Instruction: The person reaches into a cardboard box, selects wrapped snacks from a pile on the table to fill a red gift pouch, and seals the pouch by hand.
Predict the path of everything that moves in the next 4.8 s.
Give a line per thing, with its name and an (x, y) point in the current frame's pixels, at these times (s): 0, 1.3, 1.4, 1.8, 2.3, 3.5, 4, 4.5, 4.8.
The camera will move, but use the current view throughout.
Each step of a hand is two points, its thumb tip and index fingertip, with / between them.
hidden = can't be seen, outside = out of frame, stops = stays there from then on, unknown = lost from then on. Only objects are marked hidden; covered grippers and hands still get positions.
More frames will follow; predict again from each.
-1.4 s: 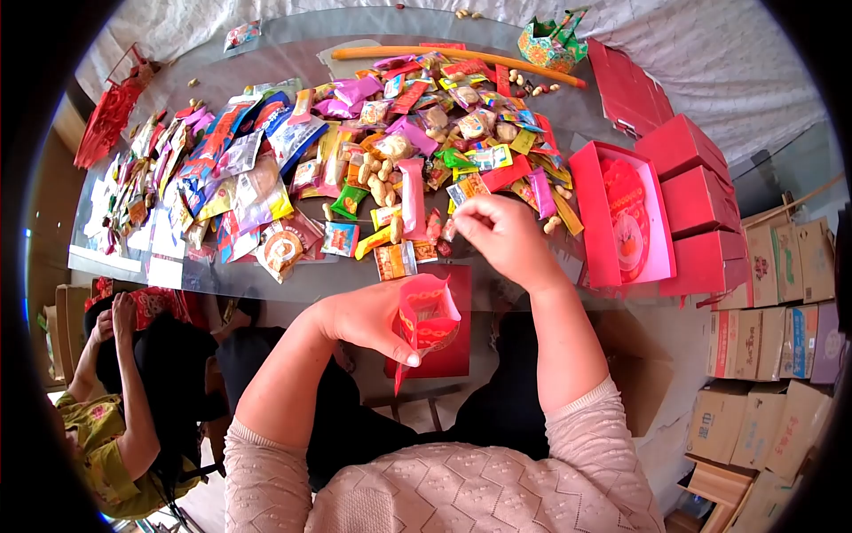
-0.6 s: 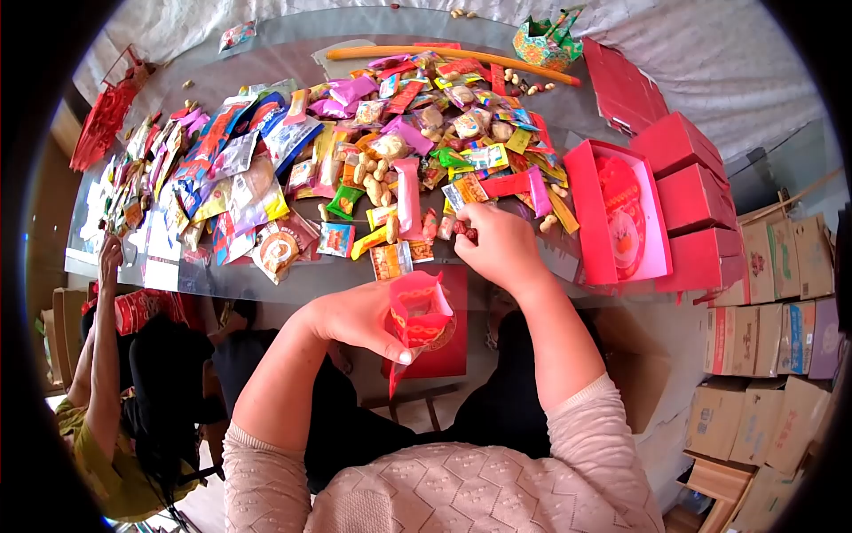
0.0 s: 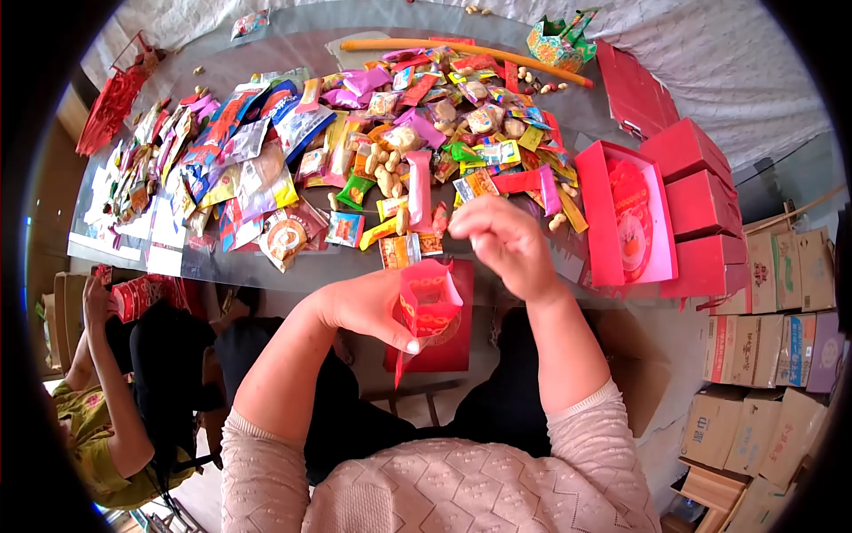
red gift pouch with clear window: (430, 306) (410, 224) (411, 228) (422, 267) (419, 327) (402, 292) (403, 300) (404, 290) (403, 293)
left hand: (425, 362)/(455, 295) (357, 208)/(401, 201) (362, 207)/(388, 200) (387, 238)/(403, 235) (423, 281)/(443, 273) (408, 300)/(437, 249) (408, 301)/(443, 252) (408, 292)/(426, 249) (407, 292)/(430, 244)
right hand: (470, 247)/(458, 236) (468, 227)/(485, 233) (464, 239)/(487, 246) (462, 271)/(464, 267) (448, 282)/(448, 274) (434, 303)/(441, 283) (445, 314)/(427, 296) (465, 249)/(467, 239) (500, 220)/(510, 204)

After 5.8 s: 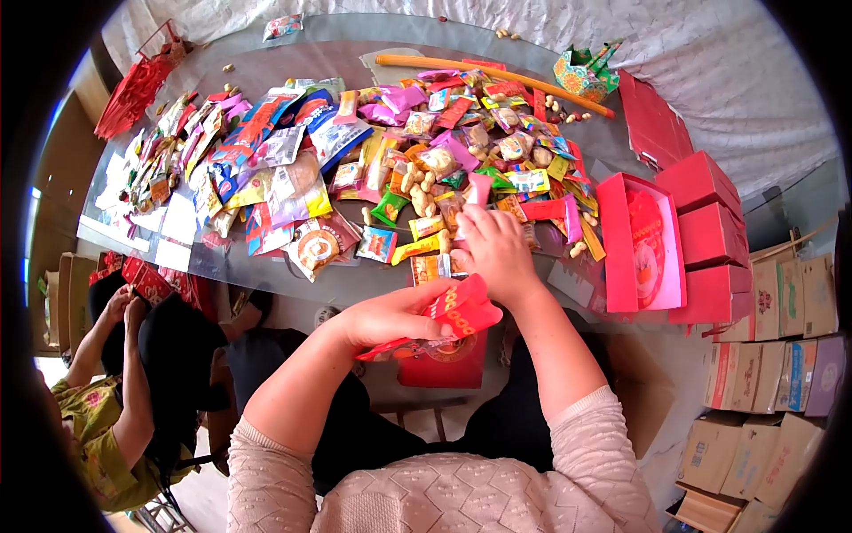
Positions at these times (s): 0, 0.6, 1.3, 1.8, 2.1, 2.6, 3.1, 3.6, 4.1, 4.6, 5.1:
red gift pouch with clear window: (437, 324) (428, 317) (414, 298) (403, 304) (411, 301) stops
long pale pink wrapped snack: (475, 197) (477, 201) (479, 200) (480, 198) (480, 198) (480, 198) (480, 198) (481, 206) (487, 208) (456, 237) (397, 313)
small clear-wrapped pale snack: (438, 161) (438, 161) (434, 158) (452, 244) hidden hidden hidden hidden hidden hidden hidden
left hand: (453, 335)/(470, 297) (443, 331)/(464, 287) (424, 310)/(444, 261) (401, 286)/(452, 270) (405, 276)/(453, 278) (416, 275)/(443, 285) (418, 283)/(442, 290) (421, 280)/(448, 280) (422, 272)/(453, 272) stops
right hand: (458, 254)/(459, 216) (468, 251)/(466, 227) (447, 170)/(436, 147) (464, 247)/(468, 227) (456, 261)/(460, 255) (447, 305)/(435, 271) (470, 277)/(459, 261) (474, 212)/(492, 166) (487, 203)/(500, 167) (461, 230)/(468, 230) (462, 244)/(464, 239)

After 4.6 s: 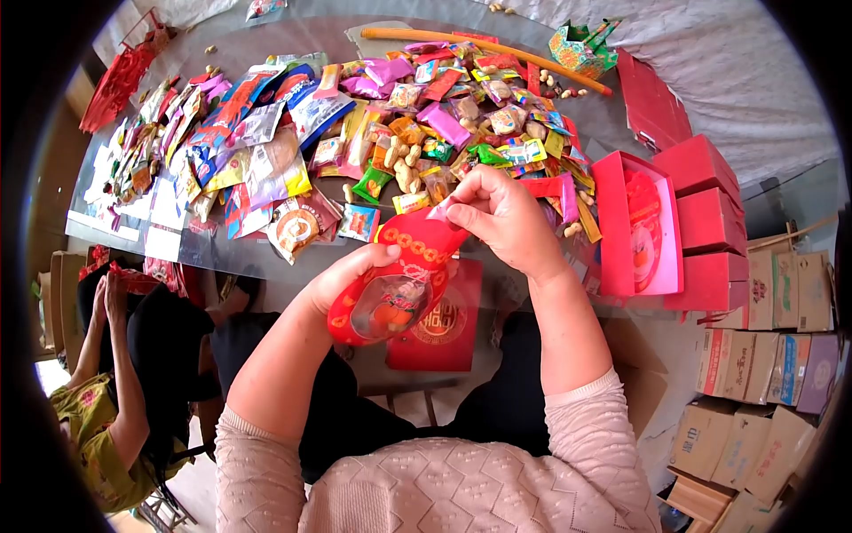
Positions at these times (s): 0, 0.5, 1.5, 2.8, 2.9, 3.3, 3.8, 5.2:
long pale pink wrapped snack: (439, 215) (375, 299) (369, 306) (394, 305) (392, 307) (387, 306) (384, 299) (383, 308)
green wrapped candy: hidden hidden hidden hidden hidden (492, 154) (475, 153) (422, 303)
right hand: (447, 207)/(454, 207) (447, 222)/(450, 216) (425, 285)/(415, 257) (434, 291)/(429, 266) (437, 286)/(432, 260) (506, 182)/(497, 170) (503, 165)/(489, 159) (433, 281)/(425, 251)

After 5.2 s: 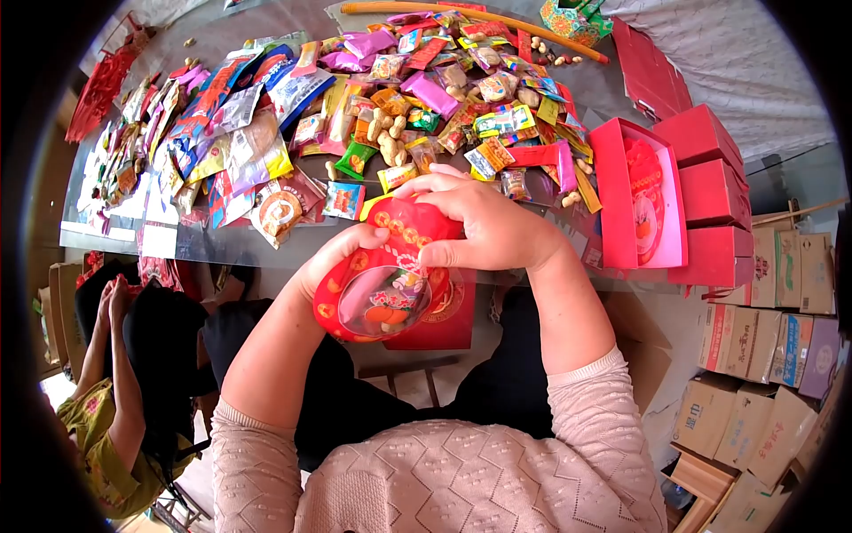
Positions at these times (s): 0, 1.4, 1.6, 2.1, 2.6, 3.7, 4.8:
red gift pouch with clear window: (386, 273) (404, 187) (399, 177) (397, 185) (274, 128) (271, 132) (298, 128)
long pale pink wrapped snack: (363, 290) (385, 170) (379, 164) (378, 172) hidden hidden hidden
orange and white snack packet: hidden hidden hidden hidden (404, 223) (406, 215) (413, 207)
left hand: (378, 232)/(418, 240) (366, 189)/(375, 165) (366, 181)/(375, 155) (368, 189)/(374, 168) (240, 156)/(246, 141) (238, 159)/(242, 145) (260, 153)/(270, 142)
right hand: (419, 259)/(409, 227) (448, 201)/(443, 174) (450, 182)/(447, 163) (436, 199)/(435, 168) (481, 147)/(475, 142) (420, 218)/(410, 209) (554, 165)/(556, 164)

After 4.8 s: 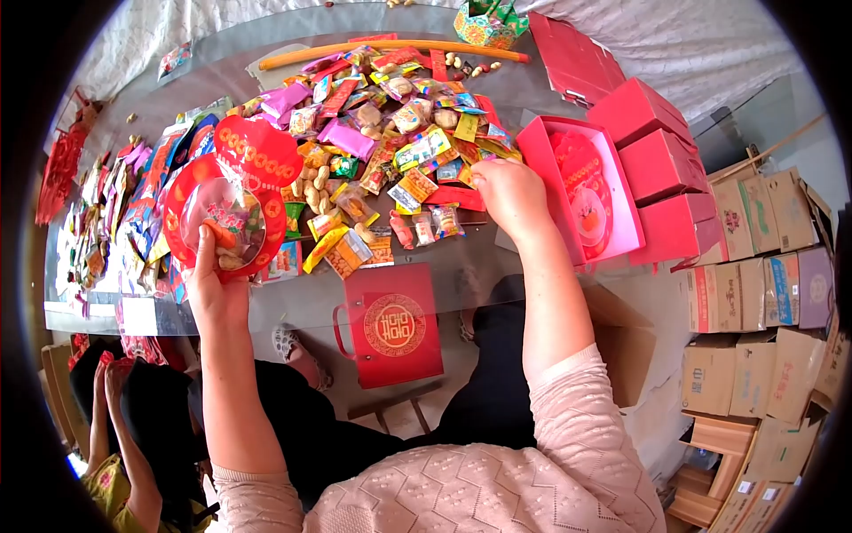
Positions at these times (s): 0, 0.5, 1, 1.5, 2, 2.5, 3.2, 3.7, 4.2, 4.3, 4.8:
red gift pouch with clear window: (230, 200) (233, 202) (340, 265) (358, 275) (366, 280) (373, 281) (309, 220) stops
long yellow snack packet: hidden hidden (373, 194) (343, 198) (341, 200) (340, 202) (441, 154) (404, 161) (351, 207) (343, 214) (327, 218)
left hand: (200, 231)/(208, 217) (205, 232)/(210, 217) (282, 271)/(307, 232) (314, 278)/(325, 238) (329, 282)/(338, 249) (338, 287)/(344, 253) (270, 231)/(276, 207) (272, 234)/(277, 212) (278, 233)/(285, 214) (277, 233)/(285, 219) (272, 231)/(279, 210)
right hand: (478, 181)/(480, 180) (480, 184)/(487, 181) (382, 200)/(374, 184) (350, 242)/(338, 231) (354, 241)/(335, 208) (357, 229)/(348, 190) (467, 137)/(480, 112) (420, 163)/(422, 142) (397, 173)/(399, 152) (400, 175)/(400, 156) (402, 181)/(392, 168)

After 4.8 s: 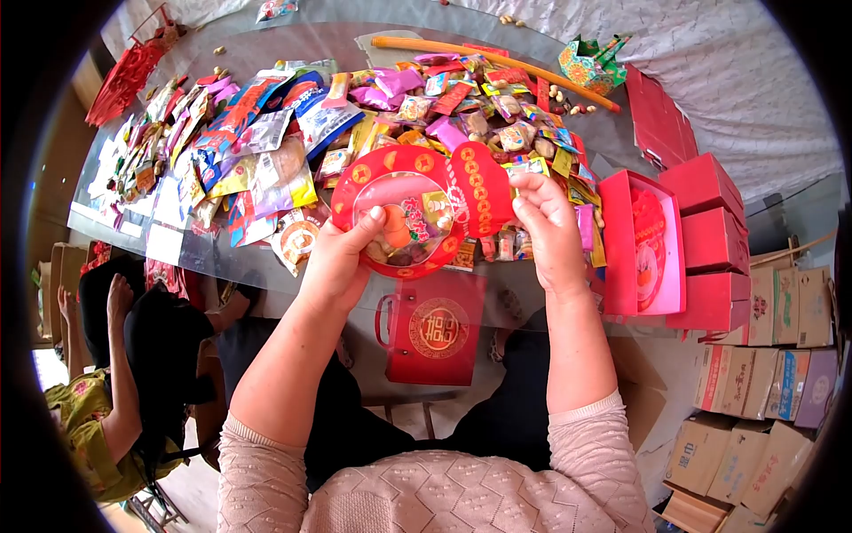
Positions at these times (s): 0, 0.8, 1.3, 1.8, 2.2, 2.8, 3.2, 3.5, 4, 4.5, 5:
long yellow snack packet: (437, 211) (435, 214) (428, 207) (427, 205) (420, 200) (410, 201) (406, 202) stops
right hand: (514, 198)/(508, 183) (512, 209)/(515, 200) (503, 210)/(499, 198) (502, 207)/(499, 197) (537, 207)/(517, 196) (516, 201)/(502, 235) (512, 203)/(509, 240) (513, 202)/(499, 238) (517, 194)/(479, 208) (521, 193)/(483, 197) (513, 208)/(486, 237)

